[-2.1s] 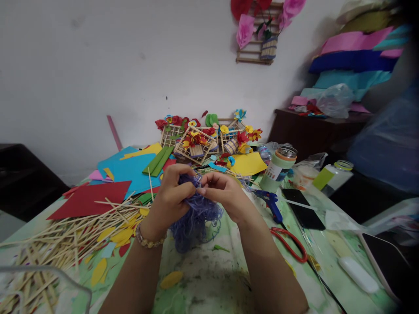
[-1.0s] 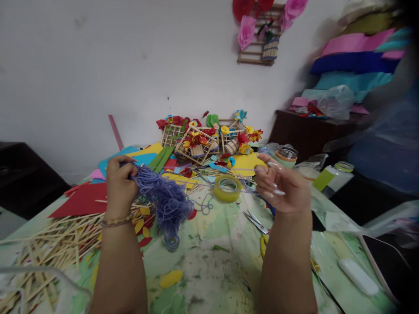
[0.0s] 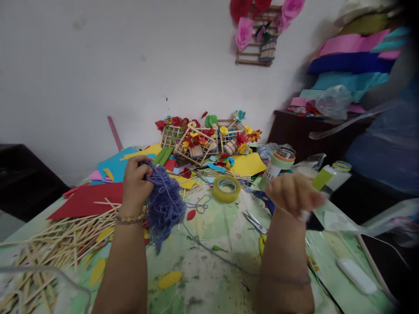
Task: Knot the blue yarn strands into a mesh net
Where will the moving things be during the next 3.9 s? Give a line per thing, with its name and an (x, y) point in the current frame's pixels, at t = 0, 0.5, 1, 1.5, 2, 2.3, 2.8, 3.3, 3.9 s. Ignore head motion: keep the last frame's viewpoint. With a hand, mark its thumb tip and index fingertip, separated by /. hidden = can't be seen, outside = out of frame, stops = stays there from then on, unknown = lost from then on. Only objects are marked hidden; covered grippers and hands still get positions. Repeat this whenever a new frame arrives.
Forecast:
tangled bundle of blue yarn: (164, 204) (186, 205) (190, 204) (192, 204) (205, 211) (195, 205) (197, 205) (203, 200) (197, 194)
left hand: (150, 172)/(150, 179) (186, 182)/(183, 189) (183, 182)/(194, 174) (185, 182)/(198, 171) (213, 195)/(216, 179) (196, 180)/(197, 171) (196, 181)/(194, 168) (205, 185)/(200, 173) (182, 174)/(179, 179)

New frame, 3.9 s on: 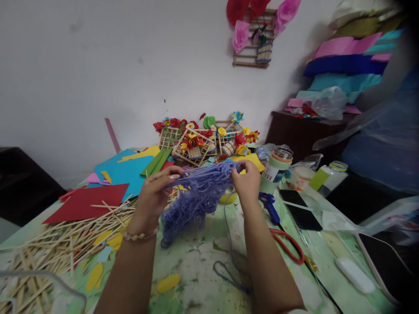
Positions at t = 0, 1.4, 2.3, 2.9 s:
tangled bundle of blue yarn: (195, 196) (177, 207) (187, 205) (183, 213)
left hand: (180, 176)/(177, 181) (161, 172)/(155, 165) unknown
right hand: (234, 168)/(235, 167) (185, 201)/(194, 204) (209, 183)/(210, 181) (203, 181)/(218, 181)

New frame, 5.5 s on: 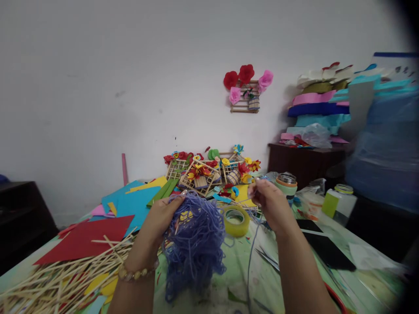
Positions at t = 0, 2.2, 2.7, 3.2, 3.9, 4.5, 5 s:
tangled bundle of blue yarn: (195, 242) (162, 245) (174, 242) (186, 239) (187, 240) (187, 244) (188, 239)
left hand: (188, 197)/(187, 203) (122, 206)/(115, 221) unknown
right hand: (254, 180)/(254, 189) (292, 182)/(292, 188) unknown

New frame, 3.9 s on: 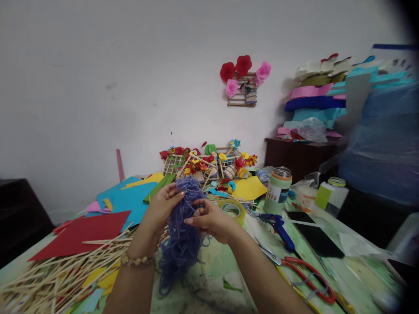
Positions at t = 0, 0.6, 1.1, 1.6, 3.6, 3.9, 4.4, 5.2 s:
tangled bundle of blue yarn: (183, 234) (182, 237) (183, 232) (203, 202) (181, 247) (163, 242) stops
right hand: (184, 225)/(193, 205) (229, 185)/(232, 187) (230, 187)/(232, 191) (213, 193)/(215, 195) (280, 173)/(279, 179) (320, 176)/(321, 173) unknown

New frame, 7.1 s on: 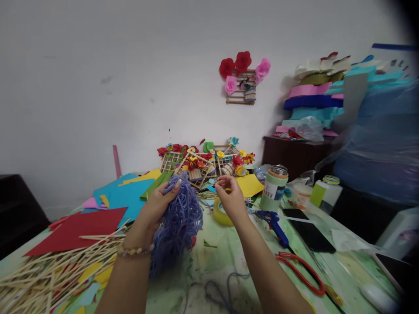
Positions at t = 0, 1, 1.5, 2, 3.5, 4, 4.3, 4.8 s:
tangled bundle of blue yarn: (178, 222) (187, 228) (180, 223) (168, 228) (177, 242) (171, 238) (173, 238) (177, 242)
left hand: (184, 183)/(183, 183) (197, 190)/(196, 186) unknown
right hand: (215, 185)/(218, 181) (196, 197)/(196, 200) (227, 189)/(226, 190) (219, 190)/(222, 191) (185, 218)/(184, 211) (192, 211)/(197, 214) (191, 205)/(195, 202) (184, 221)/(186, 213)

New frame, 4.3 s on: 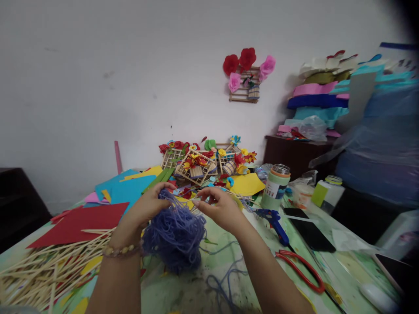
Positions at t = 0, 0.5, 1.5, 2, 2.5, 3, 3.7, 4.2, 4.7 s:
tangled bundle of blue yarn: (175, 234) (179, 237) hidden hidden (134, 250) (176, 233) (181, 232) (187, 226) (193, 230)
left hand: (170, 203)/(175, 189) (186, 202)/(190, 193) unknown
right hand: (194, 202)/(197, 198) (186, 217)/(189, 210) unknown

